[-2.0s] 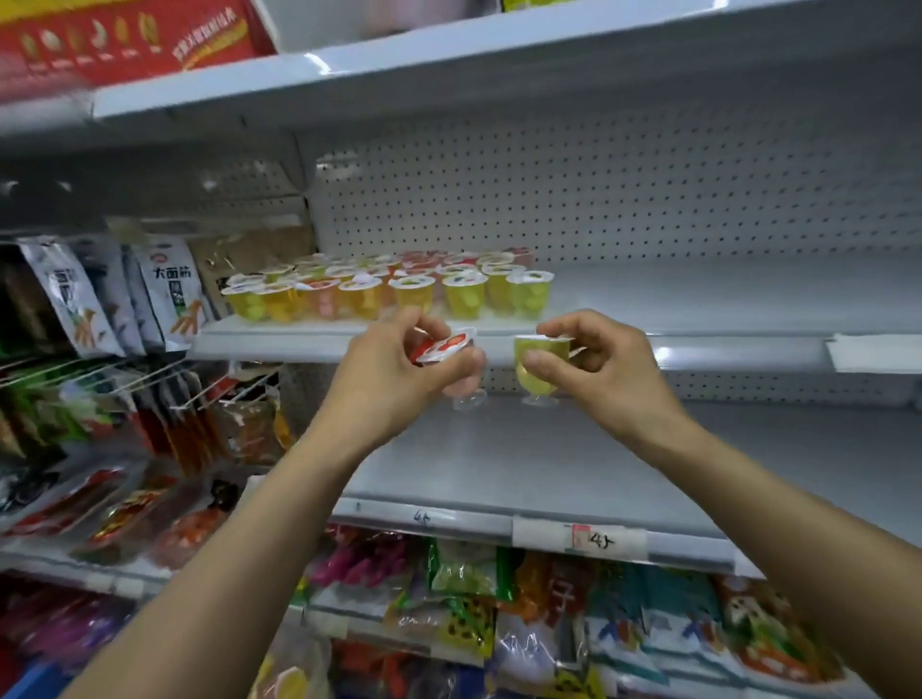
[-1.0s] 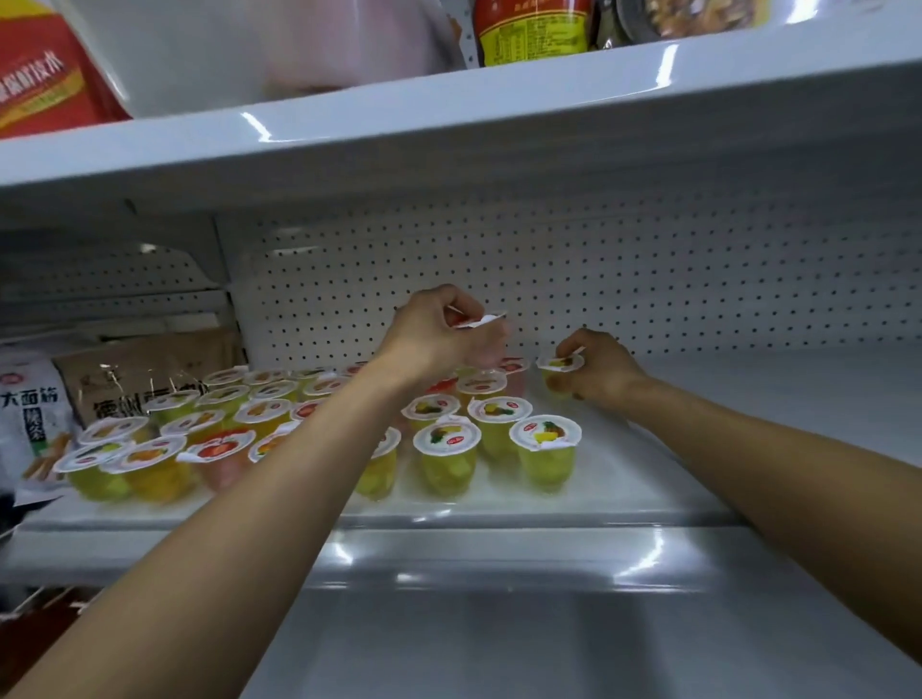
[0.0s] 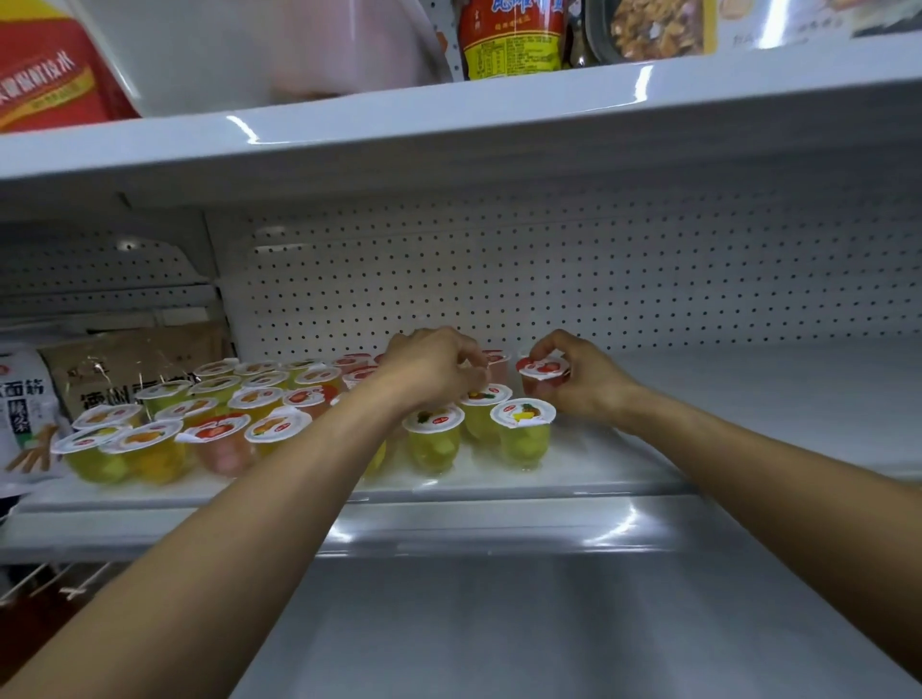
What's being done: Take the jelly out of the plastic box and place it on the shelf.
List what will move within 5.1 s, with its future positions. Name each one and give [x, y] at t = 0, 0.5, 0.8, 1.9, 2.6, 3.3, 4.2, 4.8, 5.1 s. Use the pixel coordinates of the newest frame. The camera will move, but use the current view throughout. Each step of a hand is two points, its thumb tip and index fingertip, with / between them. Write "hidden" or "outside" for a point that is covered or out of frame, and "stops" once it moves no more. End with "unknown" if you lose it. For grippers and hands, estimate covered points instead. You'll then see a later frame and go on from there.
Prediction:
orange jelly cup: hidden hidden hidden hidden hidden hidden outside outside [725, 685]
left hand: [491, 367]/[487, 363] [490, 360]/[486, 355] [492, 352]/[486, 329] outside outside outside outside outside outside/[548, 656]
right hand: [525, 387]/[531, 361] [514, 392]/[525, 365] [574, 364]/[571, 332] outside outside outside outside outside outside/[711, 663]

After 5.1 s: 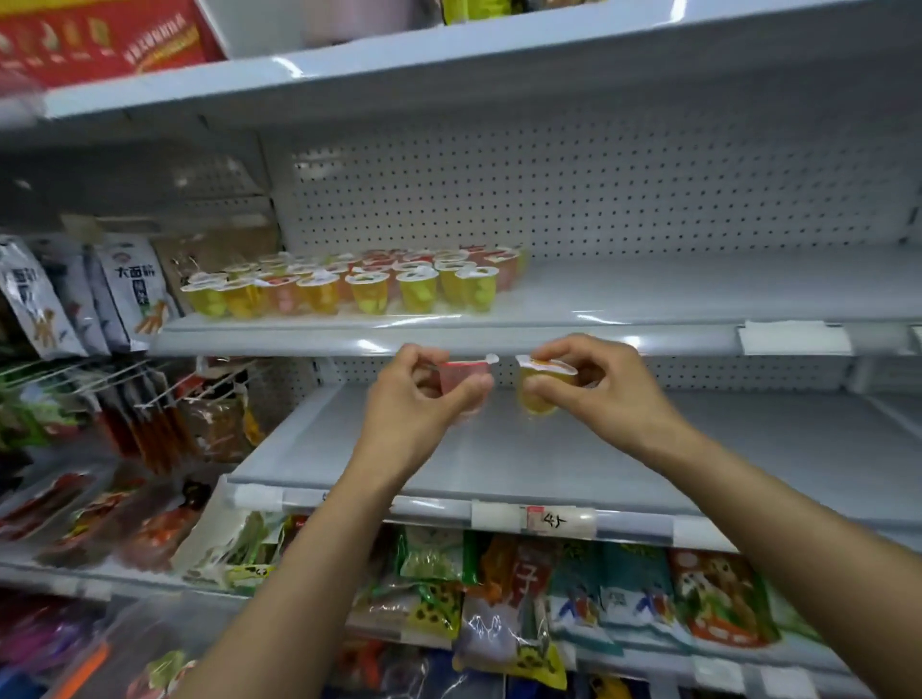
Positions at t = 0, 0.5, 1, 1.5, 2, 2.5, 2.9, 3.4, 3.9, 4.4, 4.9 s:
orange jelly cup: [545, 385] [530, 273] [517, 282] stops
pink jelly cup: [464, 382] [457, 249] [466, 223] [540, 228] [559, 284] stops
left hand: [488, 380]/[452, 363] [477, 240]/[447, 222] [481, 214]/[453, 206] [509, 223]/[497, 213] [498, 280]/[497, 256] [491, 291]/[485, 257] [407, 470]/[395, 425] [155, 653]/[150, 630] outside outside/[194, 684] outside/[199, 676]
right hand: [528, 385]/[530, 364] [514, 270]/[515, 250] [498, 272]/[506, 243] [529, 243]/[539, 210] [551, 299]/[555, 268] [555, 290]/[559, 253] [472, 440]/[464, 404] [240, 602]/[234, 582] [195, 678]/[191, 673] [234, 679]/[230, 671] [225, 683]/[220, 677]

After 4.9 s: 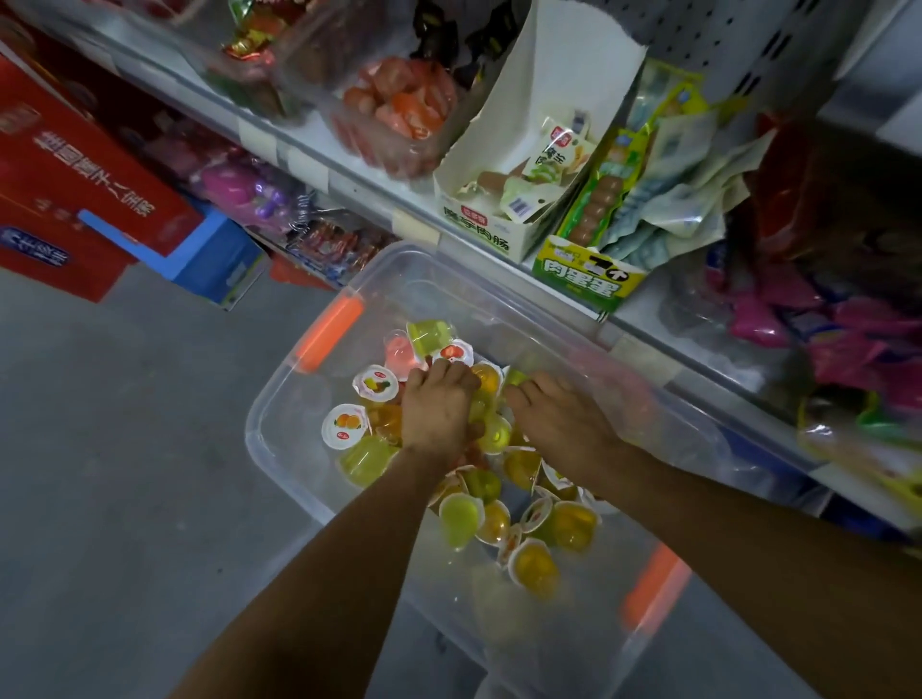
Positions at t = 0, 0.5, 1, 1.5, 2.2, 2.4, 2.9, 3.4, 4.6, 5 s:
left hand: [482, 416]/[477, 376] [688, 539]/[623, 499] unknown
right hand: [533, 421]/[525, 410] [750, 558]/[777, 538] unknown

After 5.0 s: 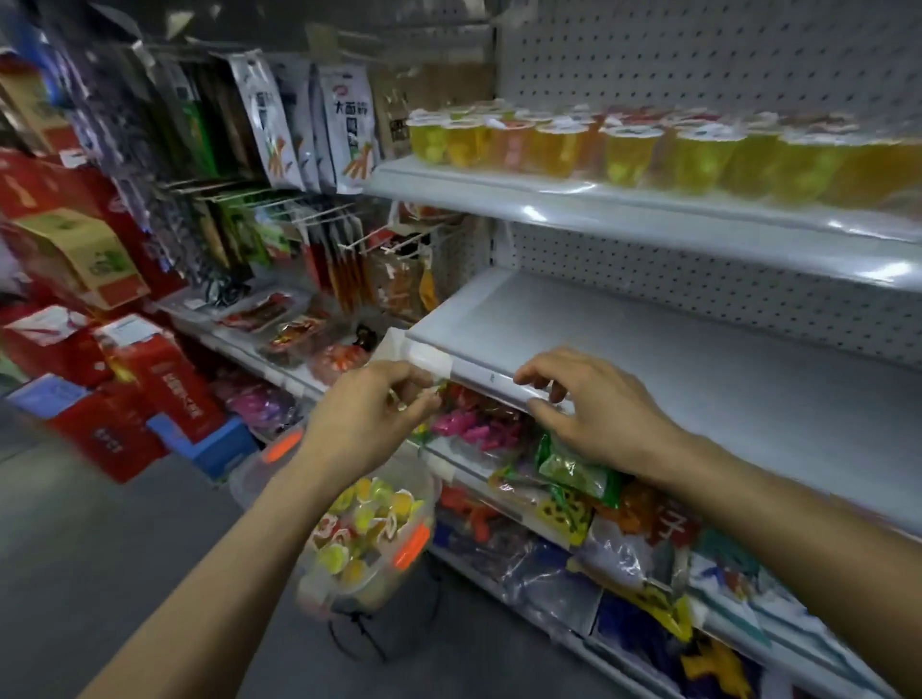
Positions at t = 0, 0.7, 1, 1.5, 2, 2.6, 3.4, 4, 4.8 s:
orange jelly cup: hidden [379, 482] [385, 482] [395, 482] [406, 482] [673, 503] outside outside outside
pink jelly cup: hidden hidden hidden hidden [372, 487] [610, 481] outside outside outside
left hand: [440, 395]/[432, 383] [316, 499]/[322, 495] [326, 528]/[332, 508] [329, 516]/[335, 502] [371, 480]/[374, 484] [655, 479]/[640, 479] outside outside outside
right hand: [525, 398]/[511, 378] [394, 488]/[381, 480] [393, 508]/[383, 501] [407, 521]/[394, 508] [398, 478]/[406, 464] [675, 487]/[654, 476] outside outside outside

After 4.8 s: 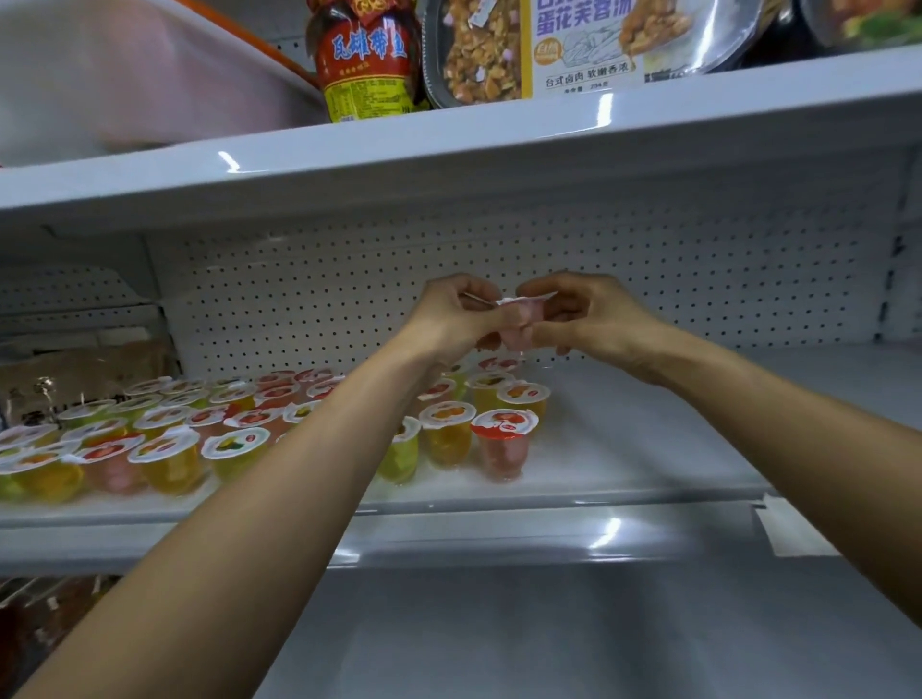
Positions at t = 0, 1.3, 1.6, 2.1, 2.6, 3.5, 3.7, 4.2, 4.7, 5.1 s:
pink jelly cup: [520, 321] [552, 370] stops
left hand: [532, 315]/[502, 302] [519, 349]/[505, 331] [534, 354]/[523, 323] outside/[380, 615] outside outside outside outside outside outside
right hand: [517, 335]/[516, 292] [550, 378]/[553, 340] [583, 364]/[570, 335] [527, 680]/[486, 607] outside outside outside outside outside outside

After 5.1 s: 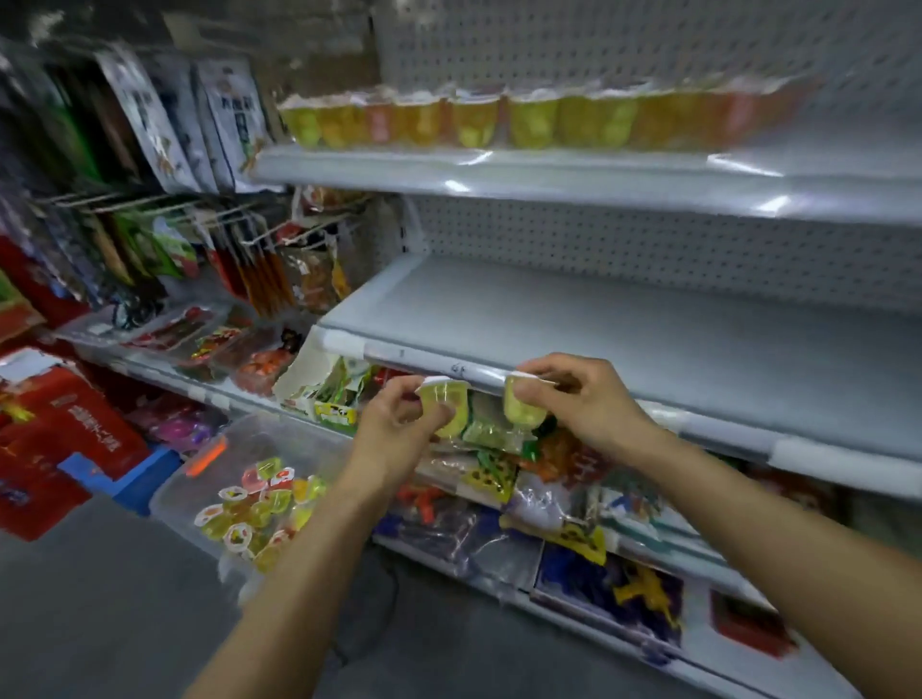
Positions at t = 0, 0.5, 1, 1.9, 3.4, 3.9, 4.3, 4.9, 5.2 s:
green jelly cup: [527, 401] [887, 183] [881, 61] [840, 65] [840, 65] hidden hidden hidden hidden
green jelly cup: [445, 406] [781, 176] outside outside [873, 79] hidden hidden hidden hidden
left hand: [450, 405]/[439, 385] [776, 184]/[762, 144] outside outside [589, 311]/[578, 288] [277, 417]/[277, 414] [225, 483]/[223, 481] [251, 514]/[263, 501] [257, 515]/[267, 506]
right hand: [513, 384]/[511, 376] [869, 149]/[862, 148] [851, 61]/[871, 38] outside [677, 292]/[660, 259] [343, 411]/[340, 402] [298, 470]/[298, 468] [307, 538]/[304, 520] [314, 537]/[304, 520]

